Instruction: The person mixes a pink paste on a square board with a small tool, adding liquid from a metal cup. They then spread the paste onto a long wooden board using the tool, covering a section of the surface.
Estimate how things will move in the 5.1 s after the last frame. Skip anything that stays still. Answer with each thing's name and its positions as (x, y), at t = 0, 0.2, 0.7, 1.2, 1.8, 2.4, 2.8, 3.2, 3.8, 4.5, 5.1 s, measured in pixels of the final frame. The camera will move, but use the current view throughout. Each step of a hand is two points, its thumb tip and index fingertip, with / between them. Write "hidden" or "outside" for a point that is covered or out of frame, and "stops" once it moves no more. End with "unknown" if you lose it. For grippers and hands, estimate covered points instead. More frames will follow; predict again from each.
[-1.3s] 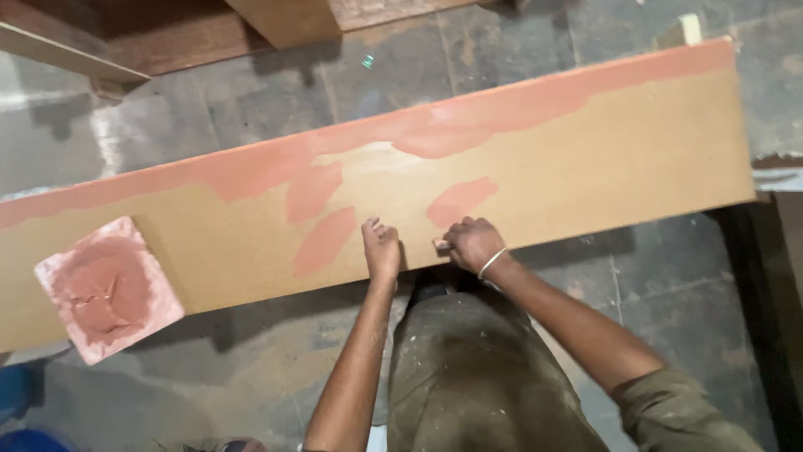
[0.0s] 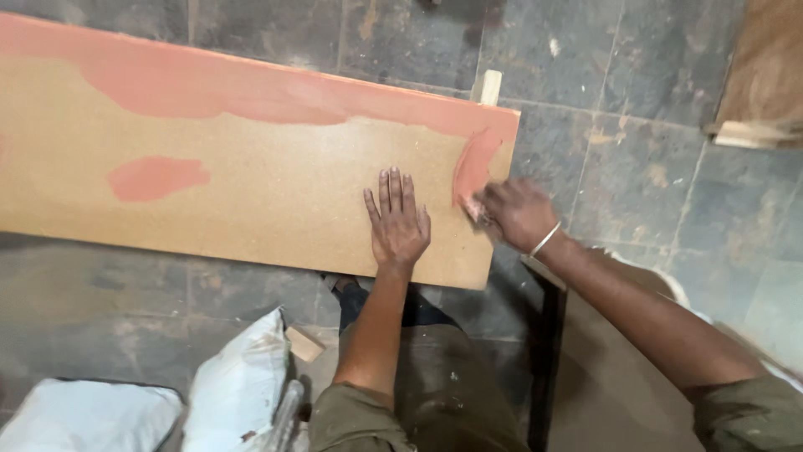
small flat putty scraper: (476, 208) (488, 134) (472, 133) (472, 230) (460, 263) (473, 250) (455, 294) (494, 271) (307, 249) (272, 227) (198, 255)
left hand: (423, 208)/(405, 174) (420, 207)/(404, 173) (419, 207)/(405, 173) (420, 210)/(406, 175) (418, 208)/(404, 173) (418, 212)/(404, 177) (417, 213)/(405, 178) (377, 295)/(372, 274) (208, 301)/(202, 279) (137, 285)/(140, 271) (43, 260)/(59, 245)
right hand: (493, 207)/(486, 186) (484, 155)/(483, 145) (483, 154)/(478, 140) (487, 227)/(470, 208) (467, 256)/(464, 243) (491, 262)/(478, 240) (463, 298)/(456, 281) (497, 271)/(496, 280) (322, 259)/(304, 233) (264, 234)/(273, 218) (190, 261)/(193, 248)

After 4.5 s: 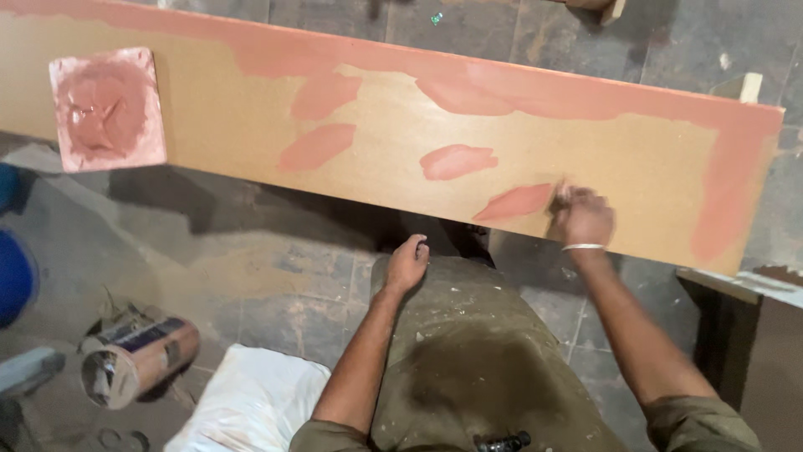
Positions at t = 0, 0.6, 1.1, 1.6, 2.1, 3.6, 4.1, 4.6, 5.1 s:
small flat putty scraper: (558, 201) (505, 219) (489, 214) (411, 206) (523, 126) (381, 185) (150, 119) (105, 106) (68, 129)
left hand: (426, 247)/(422, 237) (382, 219)/(386, 209) (375, 231)/(379, 223) (380, 197)/(383, 188) (433, 195)/(420, 160) (285, 215)/(287, 218) (106, 199)/(125, 209) (94, 176)/(104, 176) (84, 160)/(109, 166)
right hand: (552, 206)/(558, 194) (497, 224)/(498, 214) (482, 231)/(488, 226) (414, 215)/(420, 208) (534, 143)/(524, 122) (390, 189)/(391, 189) (158, 126)/(161, 125) (116, 106)/(106, 100) (85, 140)/(72, 133)

